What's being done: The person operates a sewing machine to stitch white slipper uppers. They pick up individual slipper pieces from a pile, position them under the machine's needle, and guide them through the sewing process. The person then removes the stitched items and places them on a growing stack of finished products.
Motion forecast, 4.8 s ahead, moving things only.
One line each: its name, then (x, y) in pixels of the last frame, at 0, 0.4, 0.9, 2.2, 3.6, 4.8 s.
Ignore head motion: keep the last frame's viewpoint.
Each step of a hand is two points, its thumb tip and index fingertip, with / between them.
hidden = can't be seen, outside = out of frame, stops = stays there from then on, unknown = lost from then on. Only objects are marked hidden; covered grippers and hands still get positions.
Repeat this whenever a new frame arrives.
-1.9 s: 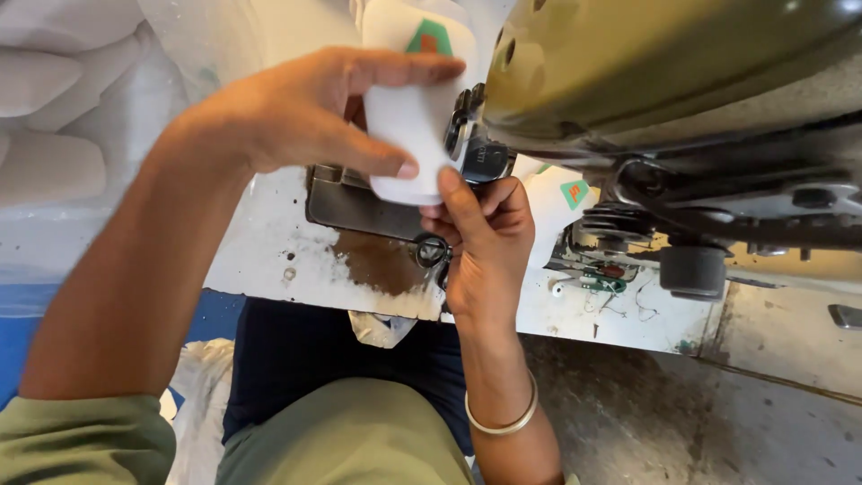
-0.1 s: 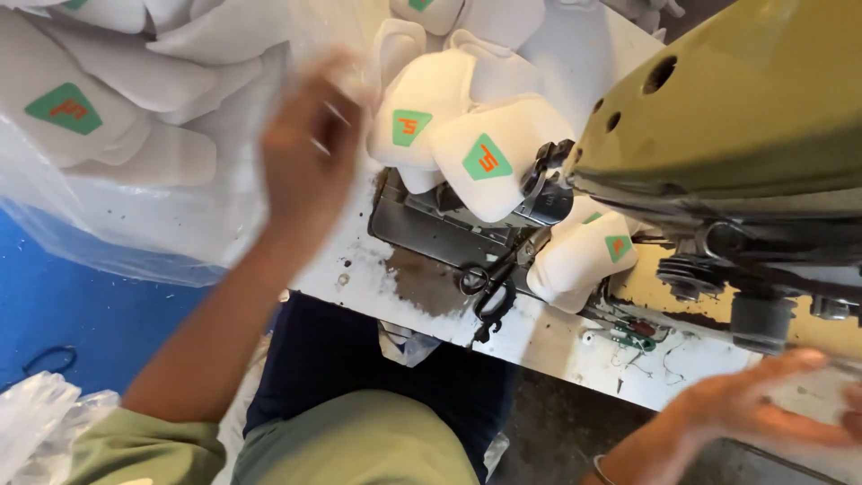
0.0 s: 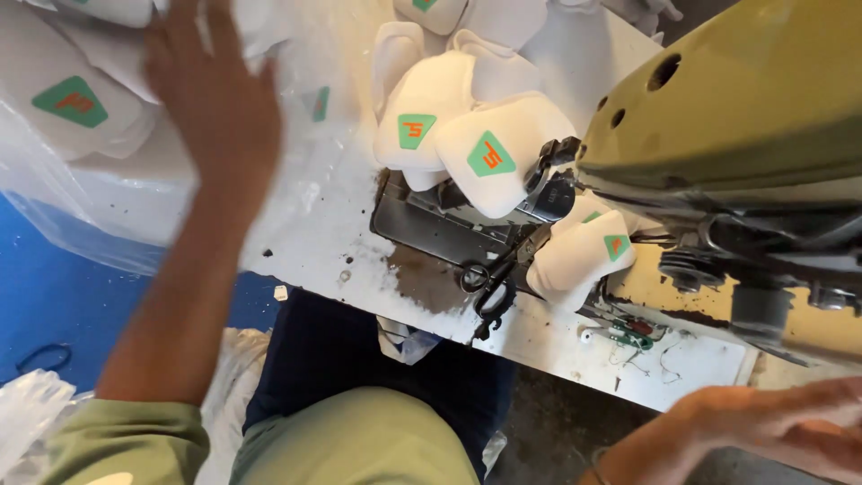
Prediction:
white slipper upper with green logo: hidden (393, 220) (437, 321) (484, 179) (464, 189) (513, 136)
left hand: (272, 70)/(240, 23) (359, 268)/(351, 239) (421, 368)/(461, 336) (496, 253)/(539, 162) (483, 244)/(481, 203) (223, 60)/(219, 14)

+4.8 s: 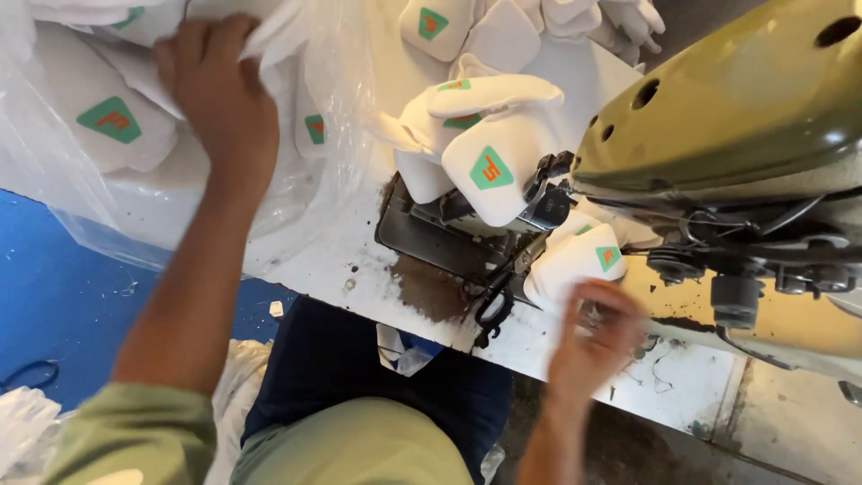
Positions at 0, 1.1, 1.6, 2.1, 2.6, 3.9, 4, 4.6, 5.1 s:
white slipper upper with green logo: (276, 30) (508, 233) (524, 199) (534, 174) (496, 158) (509, 163) stops
white slipper upper with green logo: hidden hidden hidden hidden hidden hidden hidden (251, 166) (417, 328)
left hand: (247, 75)/(249, 34) (537, 307)/(546, 231) (513, 265)/(544, 185) (516, 226)/(572, 149) (528, 234)/(528, 168) (437, 200)/(446, 153) (304, 176)/(297, 116) (250, 237)/(259, 173) (360, 293)/(374, 249)
right hand: (575, 295)/(592, 291) (546, 250)/(549, 238) (784, 367)/(807, 391) (546, 240)/(555, 256) (559, 223)/(574, 249) (774, 366)/(807, 387) (803, 371)/(821, 386) (420, 316)/(437, 292) (457, 347)/(457, 300)

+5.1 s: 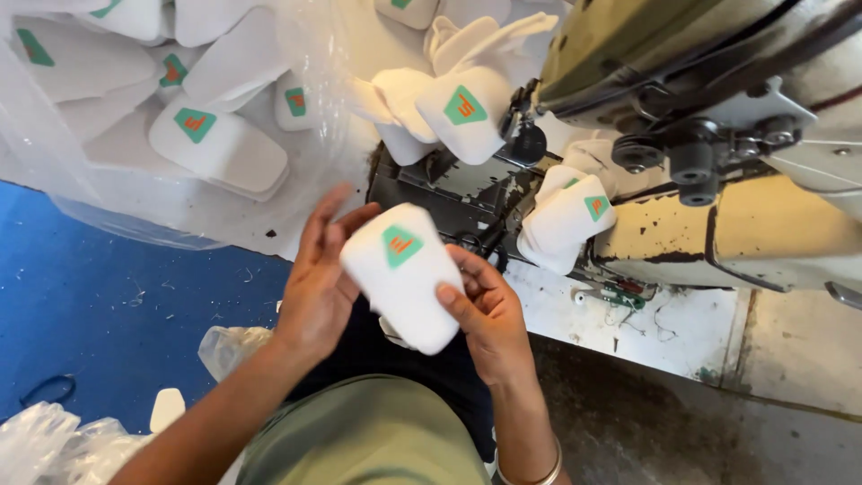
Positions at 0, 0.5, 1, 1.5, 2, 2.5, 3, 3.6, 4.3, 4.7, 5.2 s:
white slipper upper with green logo: (401, 276) (446, 273) (433, 257) (436, 267) (452, 276) (461, 214) (466, 153) (488, 132) (438, 125) (449, 126) (461, 159)
left hand: (342, 239)/(353, 200) (420, 320)/(467, 262) (421, 314)/(458, 270) (424, 309)/(452, 269) (458, 321)/(485, 286) (500, 260)/(504, 191) (491, 200)/(502, 127) (494, 170)/(527, 101) (464, 157)/(450, 110) (446, 131)/(435, 95) (485, 196)/(483, 148)
right hand: (442, 293)/(441, 255) (497, 275)/(485, 260) (459, 335)/(470, 304) (443, 343)/(441, 330) (482, 315)/(487, 281) (513, 223)/(516, 204) unknown

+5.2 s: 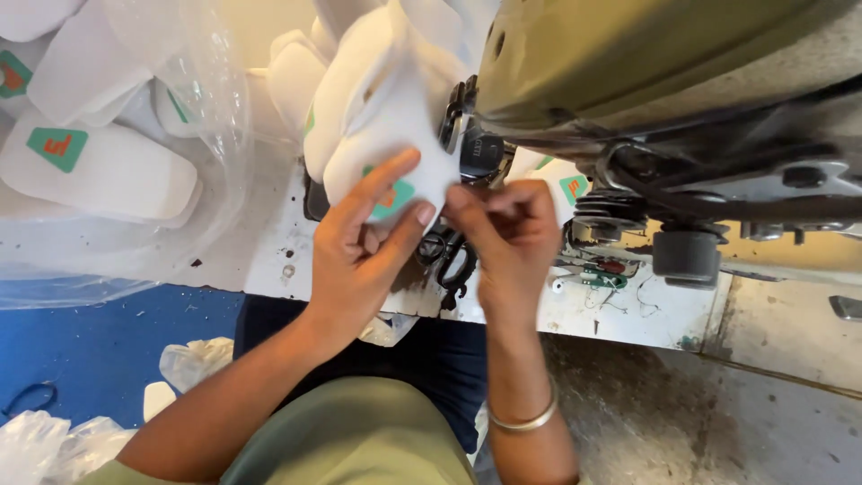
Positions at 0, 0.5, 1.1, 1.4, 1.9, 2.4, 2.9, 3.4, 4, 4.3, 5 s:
white slipper upper with green logo: (395, 162) (416, 125) (408, 93) (408, 93) (408, 93) (408, 93) (408, 93) hidden hidden hidden hidden
white slipper upper with green logo: hidden hidden (107, 74) (130, 158) (372, 308) (408, 196) (405, 147) (408, 111) (360, 121) (377, 141) (406, 124)
left hand: (421, 219)/(408, 162) (412, 153)/(423, 104) (112, 133)/(90, 85) (118, 227)/(113, 195) (374, 368)/(386, 317) (456, 271)/(445, 182) (420, 228)/(437, 123) (401, 197)/(443, 86) (413, 181)/(387, 108) (370, 181)/(329, 120) (420, 166)/(420, 110)
right hand: (477, 194)/(508, 199) (749, 280)/(794, 301) (394, 280)/(409, 260) (316, 327)/(320, 286) (412, 335)/(414, 304) (467, 198)/(487, 188) (732, 266)/(794, 284) (455, 188)/(476, 208) (457, 170)/(490, 199) (467, 165)/(489, 198) (819, 289)/outside

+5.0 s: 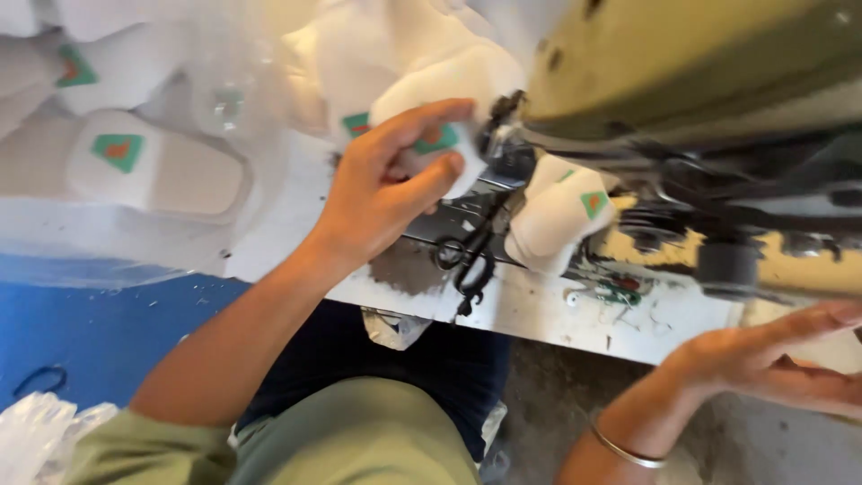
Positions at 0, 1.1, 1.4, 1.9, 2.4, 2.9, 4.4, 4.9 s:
white slipper upper with green logo: (438, 119) (433, 96) (433, 96) (433, 96) (433, 96) (433, 96) hidden hidden
white slipper upper with green logo: (155, 164) (372, 268) (419, 255) (439, 179) (420, 155) (449, 112) (428, 132) (458, 101)
left hand: (454, 158)/(457, 105) (329, 291)/(298, 214) (444, 336)/(460, 282) (489, 248)/(491, 151) (441, 226)/(470, 127) (449, 171)/(504, 78) (460, 187)/(456, 128) (215, 173)/(198, 115)
right hand: (827, 309)/outside (411, 307)/(406, 284) (476, 271)/(473, 251) (551, 188)/(593, 196) (782, 295)/(810, 317) (509, 169)/(510, 170) (647, 233)/(678, 244) (802, 317)/(852, 348)

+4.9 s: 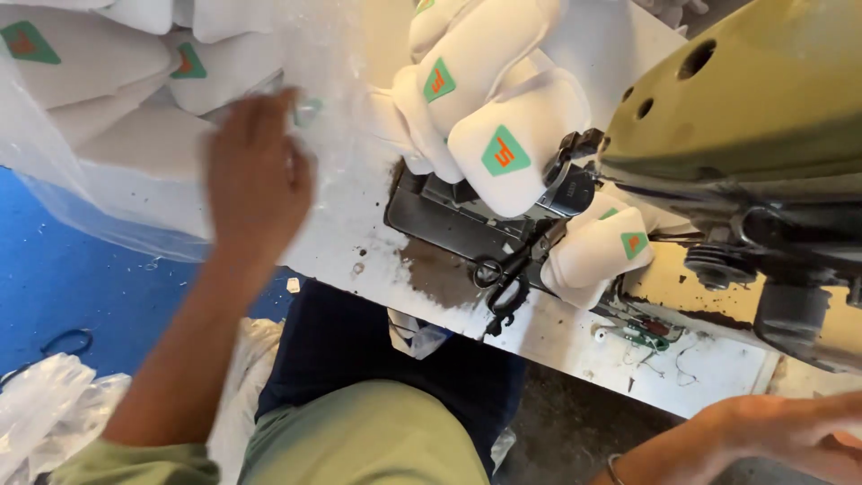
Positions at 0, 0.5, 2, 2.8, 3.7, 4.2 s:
white slipper upper with green logo: (148, 143) (286, 160) (508, 188) (516, 153) (481, 125) (491, 175)
left hand: (300, 157)/(298, 103) (272, 214)/(246, 171) (559, 273)/(573, 183) (521, 227)/(572, 138) (505, 167)/(495, 115) (506, 245)/(509, 199)
right hand: (848, 381)/outside (422, 300)/(423, 268) (579, 219)/(604, 221) (603, 233)/(586, 238) (567, 187)/(588, 222) (565, 198)/(587, 224)

